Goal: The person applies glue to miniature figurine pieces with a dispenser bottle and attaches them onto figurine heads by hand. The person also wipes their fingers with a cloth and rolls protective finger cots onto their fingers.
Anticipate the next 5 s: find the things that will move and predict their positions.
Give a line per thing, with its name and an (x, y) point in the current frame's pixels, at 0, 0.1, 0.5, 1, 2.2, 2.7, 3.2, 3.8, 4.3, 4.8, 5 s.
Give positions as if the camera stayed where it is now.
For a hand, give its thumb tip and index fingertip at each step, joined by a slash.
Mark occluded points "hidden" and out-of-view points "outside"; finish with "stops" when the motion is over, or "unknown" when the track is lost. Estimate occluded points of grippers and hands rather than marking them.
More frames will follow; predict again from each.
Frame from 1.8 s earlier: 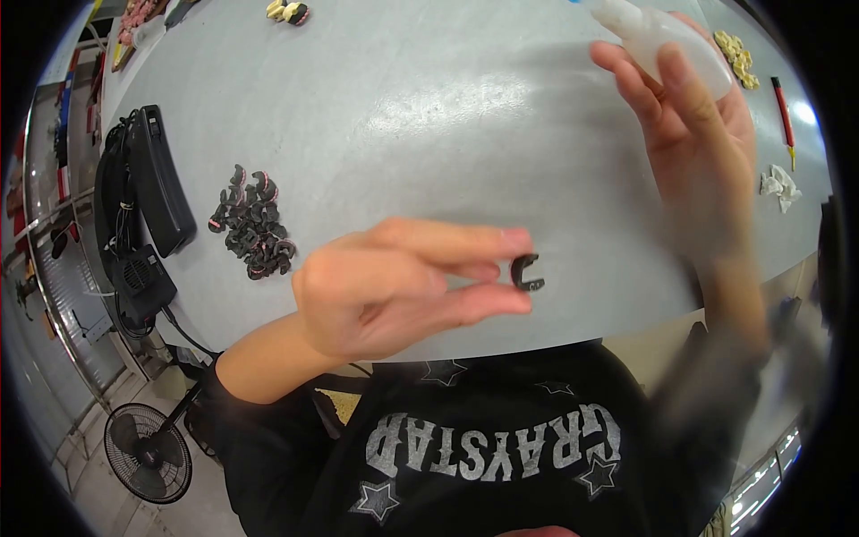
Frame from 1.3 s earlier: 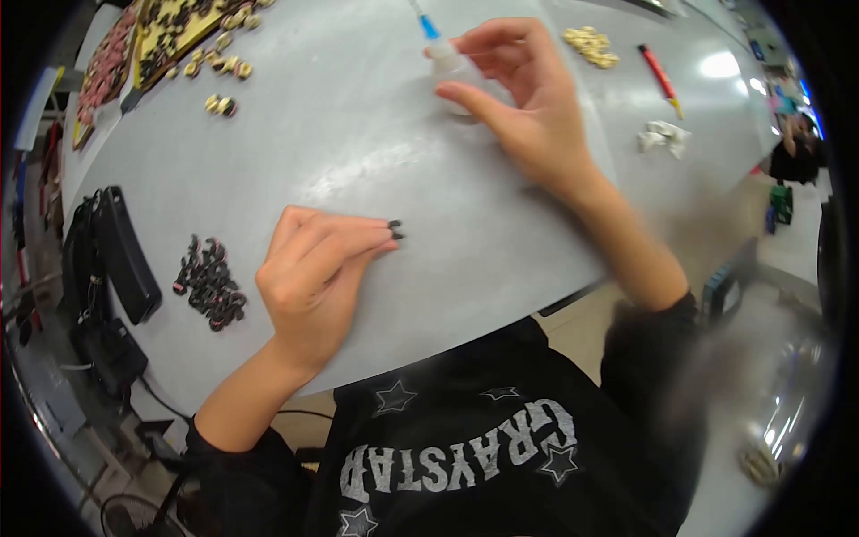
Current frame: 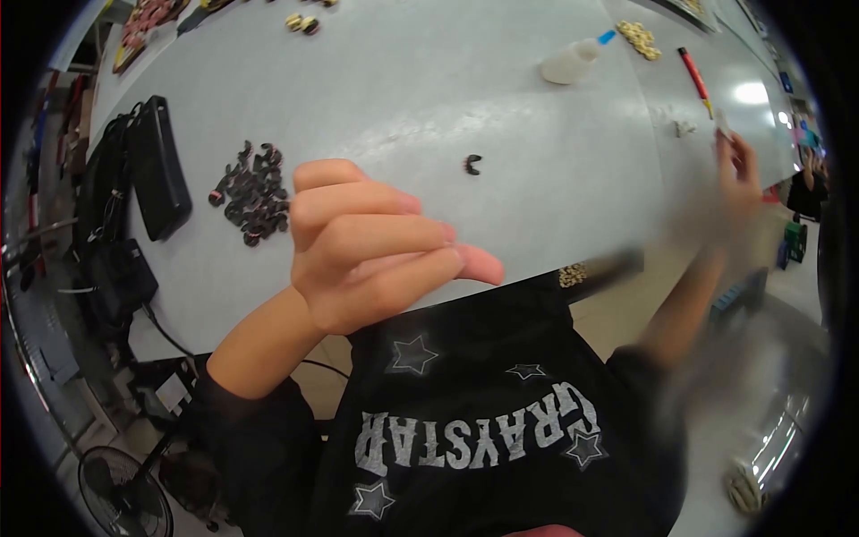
small white cloth: (722, 126) (728, 147) (494, 282) (495, 266) (470, 293) (499, 239) (517, 218) (506, 250) (669, 161) (690, 117) (681, 113)
left hand: (485, 264)/(463, 256) (490, 267)/(468, 260) (477, 253)/(484, 241) (466, 236)/(498, 226) (486, 313)/(498, 237) (468, 222)/(475, 201) (454, 226)/(467, 197) (465, 283)/(442, 247) (427, 142)/(412, 104) (454, 179)/(482, 132) (451, 188)/(473, 141)
right hand: (724, 138)/(728, 130) (725, 160)/(734, 149) (527, 272)/(504, 256) (522, 261)/(499, 250) (496, 320)/(486, 282) (559, 260)/(523, 207) (584, 211)/(521, 189) (569, 230)/(522, 216) (702, 191)/(707, 154) (696, 140)/(700, 111) (682, 135)/(693, 105)

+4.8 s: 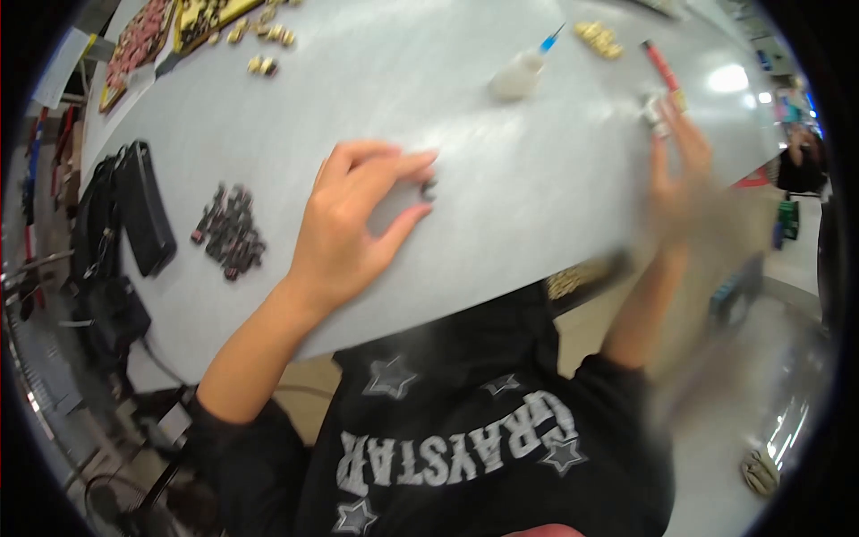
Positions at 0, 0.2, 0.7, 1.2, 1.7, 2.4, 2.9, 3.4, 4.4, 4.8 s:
black U-shaped figurine hair piece: (427, 189) (415, 201) (433, 190) (368, 240) (368, 240) (376, 259) (417, 253) (372, 60) hidden hidden
left hand: (413, 207)/(433, 160) (410, 216)/(424, 170) (418, 203)/(413, 152) (414, 206)/(413, 180) (305, 131)/(314, 134) (291, 118)/(349, 141) (324, 124)/(369, 162) (318, 117)/(361, 141) (387, 130)/(394, 142) (412, 145)/(414, 139)
right hand: (664, 138)/(665, 107) (645, 135)/(654, 103) (538, 111)/(577, 49) (517, 108)/(537, 47) (523, 185)/(561, 143) (411, 265)/(397, 241) (441, 262)/(438, 219) (423, 98)/(420, 10) (174, 9)/(168, 18) (172, 17)/(179, 13)

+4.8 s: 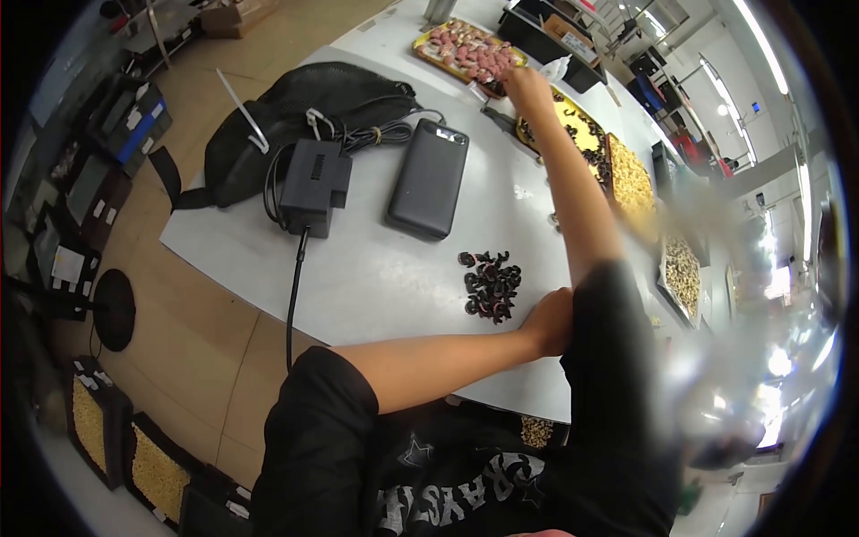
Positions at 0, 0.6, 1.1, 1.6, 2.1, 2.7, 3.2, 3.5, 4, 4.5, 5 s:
translucent glue bottle with blue needle tip: (630, 325) (630, 325) (630, 325) (630, 325) (630, 325) (652, 299) (622, 320) stops
black U-shaped figurine hair piece: hidden hidden hidden hidden hidden (570, 301) (578, 345) stops
left hand: (588, 319)/(584, 316) (594, 315)/(587, 315) (581, 249)/(596, 230) (501, 248)/(500, 237) (491, 247)/(496, 238) (569, 297)/(568, 289) (566, 346)/(578, 316) (565, 350)/(577, 316) (565, 353)/(575, 319) stops
right hand: (510, 76)/(511, 79) (541, 91)/(546, 89) (676, 367)/(679, 356) (652, 404)/(654, 394) (635, 349)/(648, 337) (658, 299)/(644, 284) (637, 302)/(614, 303) (634, 309)/(611, 315) (630, 316)/(611, 318) stops

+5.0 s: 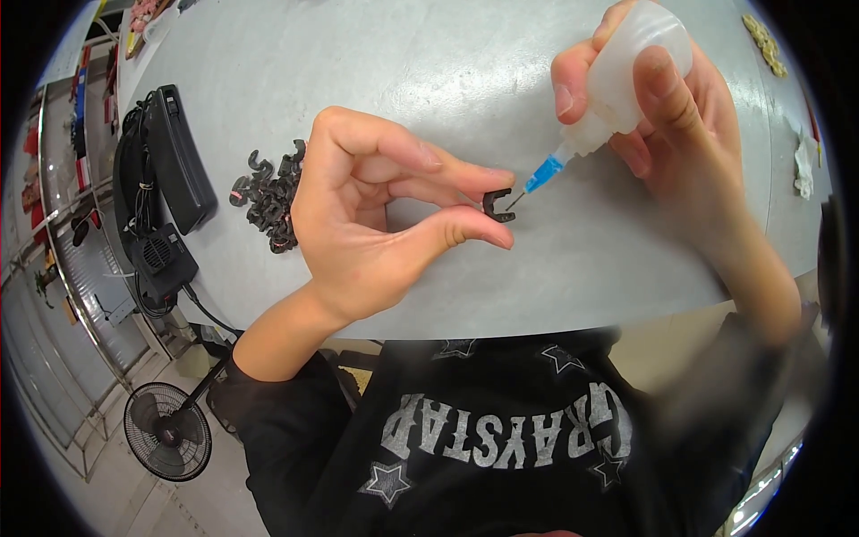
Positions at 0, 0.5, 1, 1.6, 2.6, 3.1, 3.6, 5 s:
translucent glue bottle with blue needle tip: (628, 74) (627, 72) (651, 45) outside stops
black U-shaped figurine hair piece: (495, 205) (499, 203) (493, 189) (475, 184) (493, 182) (503, 199) (508, 237) hidden
cream miniature figurine head: hidden hidden hidden hidden (759, 145) (660, 212) (550, 224) (740, 152)
left hand: (487, 222)/(415, 157) (489, 217)/(421, 149) (484, 203)/(415, 141) (470, 193)/(411, 137) (486, 196)/(441, 152) (486, 206)/(440, 169) (508, 244)/(446, 207) (488, 198)/(458, 167)
right hand: (632, 33)/(601, 59) (640, 34)/(608, 57) outside/(618, 21) outside (753, 142)/(760, 112) (651, 219)/(654, 181) (559, 227)/(557, 195) (739, 151)/(733, 115)

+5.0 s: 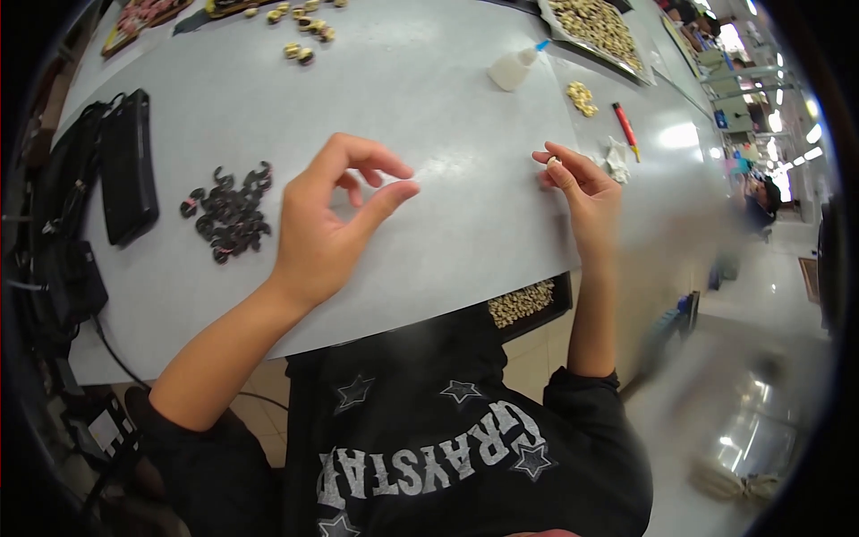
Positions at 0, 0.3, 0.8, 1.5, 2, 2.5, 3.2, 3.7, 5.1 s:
cream miniature figurine head: (553, 164) (396, 94) hidden hidden hidden hidden hidden hidden hidden
black U-shaped figurine hair piece: hidden hidden hidden (362, 125) (366, 141) (377, 142) stops
left hand: (409, 188)/(392, 172) (391, 164)/(389, 156) (380, 173)/(381, 161) (376, 190)/(357, 187) (403, 240)/(383, 261) (437, 308)/(396, 326) (389, 263)/(349, 294) (354, 271)/(341, 295) (426, 272)/(428, 258)
right hand: (551, 162)/(545, 146) (444, 100)/(435, 68) (314, 155)/(279, 143) (381, 141)/(380, 128) (384, 155)/(391, 142) (395, 146)/(397, 125) (440, 319)/(439, 278) (414, 311)/(428, 265) (397, 298)/(410, 247)

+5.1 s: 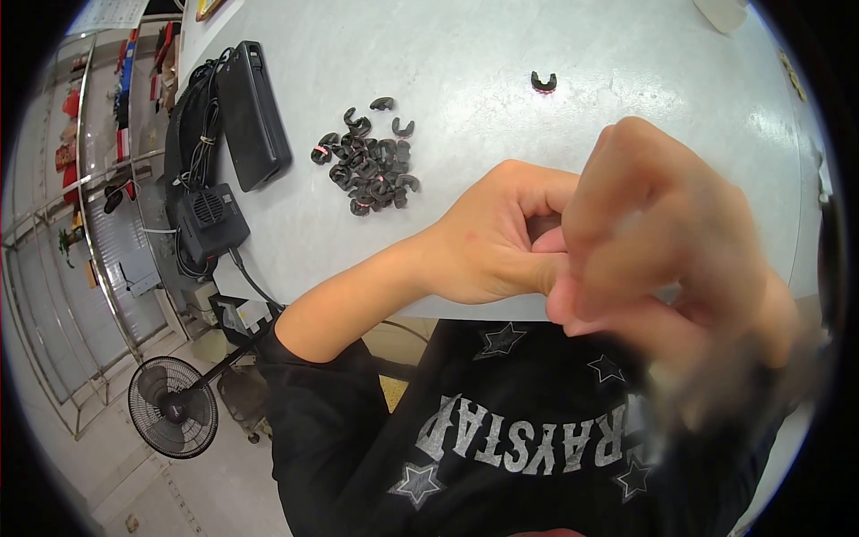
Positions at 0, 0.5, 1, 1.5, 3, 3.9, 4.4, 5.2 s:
left hand: (597, 293)/(608, 261) (604, 292)/(609, 242) (609, 238)/(524, 220) (603, 211)/(511, 206) (598, 193)/(510, 203) (601, 211)/(511, 207) (598, 255)/(511, 216) (604, 246)/(514, 221)
right hand: (538, 347)/(568, 314) (542, 363)/(588, 301) (556, 278)/(611, 235) (549, 259)/(631, 243) (561, 257)/(638, 204) (573, 277)/(654, 244) (559, 311)/(656, 268) (575, 289)/(633, 280)

